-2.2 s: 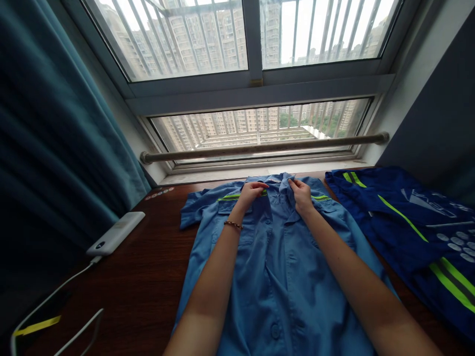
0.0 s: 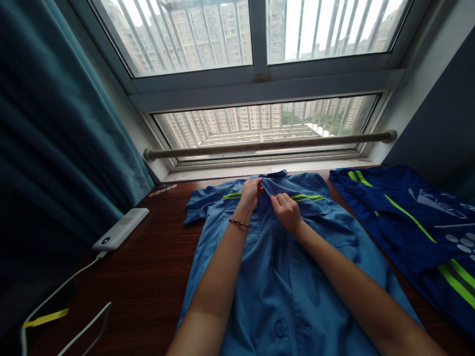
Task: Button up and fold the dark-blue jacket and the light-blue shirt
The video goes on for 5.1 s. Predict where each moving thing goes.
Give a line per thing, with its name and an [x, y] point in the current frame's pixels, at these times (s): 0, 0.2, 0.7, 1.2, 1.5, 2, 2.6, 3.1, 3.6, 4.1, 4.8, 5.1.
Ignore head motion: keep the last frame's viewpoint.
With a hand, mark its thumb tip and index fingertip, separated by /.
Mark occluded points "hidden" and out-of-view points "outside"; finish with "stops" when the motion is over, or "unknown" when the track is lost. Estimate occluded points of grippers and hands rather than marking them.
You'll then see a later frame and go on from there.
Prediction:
left hand: [263, 176]/[262, 184] [262, 176]/[260, 183] [264, 176]/[263, 184] [273, 191]/[271, 187] [273, 191]/[272, 187] [275, 191]/[272, 190] [277, 189]/[274, 192] [276, 186]/[268, 187] [275, 189]/[268, 186] [276, 190]/[269, 186] [270, 193]/[270, 187] [265, 210]/[258, 198]
right hand: [274, 201]/[270, 199] [274, 203]/[270, 202] [274, 199]/[273, 199] [286, 186]/[289, 185] [284, 186]/[284, 185] [278, 190]/[280, 185] [276, 193]/[276, 187] [277, 190]/[277, 187] [279, 188]/[279, 185] [279, 189]/[278, 183] [281, 190]/[280, 187] [281, 204]/[281, 196]

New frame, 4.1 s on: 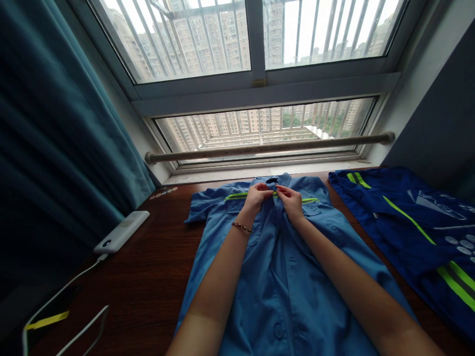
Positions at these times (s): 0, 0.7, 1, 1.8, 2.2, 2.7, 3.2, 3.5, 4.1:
light-blue shirt: [278, 249] [278, 250] [275, 254] [276, 259] stops
left hand: [275, 192]/[268, 188] [269, 195]/[268, 189] [264, 212]/[257, 200] [276, 230]/[273, 225] [274, 232]/[271, 230] [273, 226]/[271, 226] [272, 222]/[270, 220] [274, 225]/[272, 222] [274, 226]/[275, 224]
right hand: [277, 191]/[276, 186] [279, 193]/[278, 189] [279, 206]/[280, 198] [285, 224]/[291, 219] [294, 240]/[292, 243] [286, 225]/[285, 226] [282, 222]/[283, 216] [279, 227]/[278, 223] [282, 225]/[282, 215]

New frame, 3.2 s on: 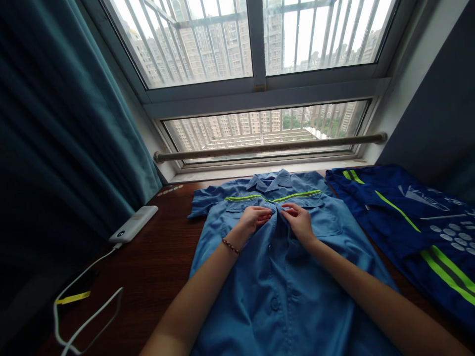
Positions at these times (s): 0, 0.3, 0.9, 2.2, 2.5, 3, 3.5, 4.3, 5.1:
right hand: [281, 211]/[282, 207] [278, 216]/[277, 213] [281, 214]/[281, 206] [279, 214]/[278, 210] [275, 226]/[268, 216] [282, 211]/[277, 208] [282, 211]/[277, 206] [281, 211]/[279, 213] [278, 215]/[276, 208]

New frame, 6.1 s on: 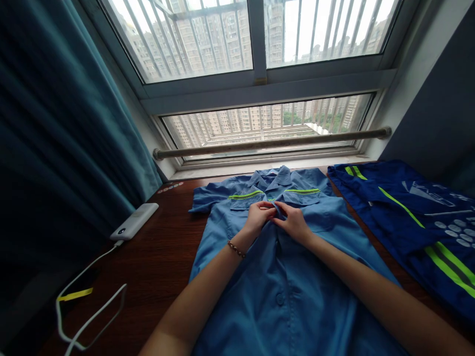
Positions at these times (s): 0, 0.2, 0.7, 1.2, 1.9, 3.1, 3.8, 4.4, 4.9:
light-blue shirt: [279, 245] [280, 245] [280, 245] [280, 245] [281, 245] [281, 246] [283, 254] [286, 280] [285, 264]
left hand: [279, 210]/[275, 207] [279, 210]/[275, 208] [283, 213]/[284, 205] [280, 210]/[277, 205] [279, 208]/[276, 204] [277, 210]/[269, 207] [266, 271]/[270, 251] outside [187, 332]/[184, 343]
right hand: [276, 217]/[273, 204] [284, 210]/[282, 206] [284, 204]/[283, 206] [285, 203]/[281, 205] [283, 208]/[277, 206] [279, 206]/[279, 209] outside/[306, 320] outside [428, 338]/[422, 302]

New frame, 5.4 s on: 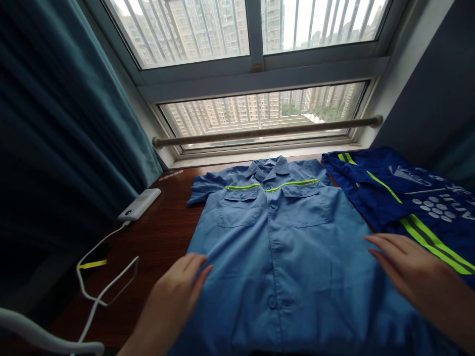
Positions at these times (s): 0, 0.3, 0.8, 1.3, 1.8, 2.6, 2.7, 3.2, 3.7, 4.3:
light-blue shirt: [275, 235] [276, 234] [272, 209] [272, 207] [275, 206] [277, 203] stops
left hand: [213, 268]/[212, 261] [261, 195]/[260, 185] [256, 177]/[251, 170] [265, 207]/[268, 208] [273, 211]/[271, 209] [276, 199]/[273, 200] stops
right hand: [370, 257]/[358, 242] [294, 190]/[296, 181] [290, 172]/[294, 165] [272, 220]/[277, 214] [285, 198]/[286, 200] [281, 196]/[281, 195] [282, 194]/[282, 194] [280, 199]/[280, 196] [281, 198]/[279, 196] [281, 195]/[276, 199]

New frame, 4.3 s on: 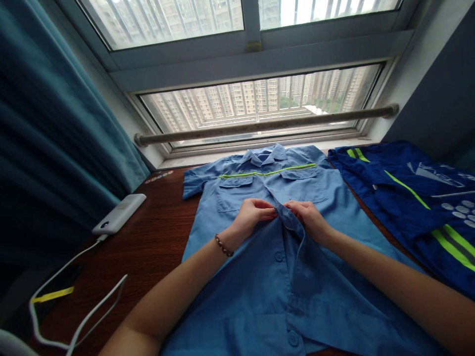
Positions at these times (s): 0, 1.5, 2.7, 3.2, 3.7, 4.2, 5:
light-blue shirt: [281, 214] [281, 215] [280, 216] [279, 222] [282, 234] [283, 240] [281, 232]
left hand: [279, 210]/[275, 209] [277, 213]/[271, 210] [278, 212]/[282, 206] [272, 242]/[271, 214] [279, 354]/[273, 352] outside [287, 286]/[283, 279]
right hand: [287, 205]/[281, 210] [277, 216]/[284, 216] [283, 213]/[280, 214] [303, 248]/[298, 225] [354, 337]/[350, 350] unknown

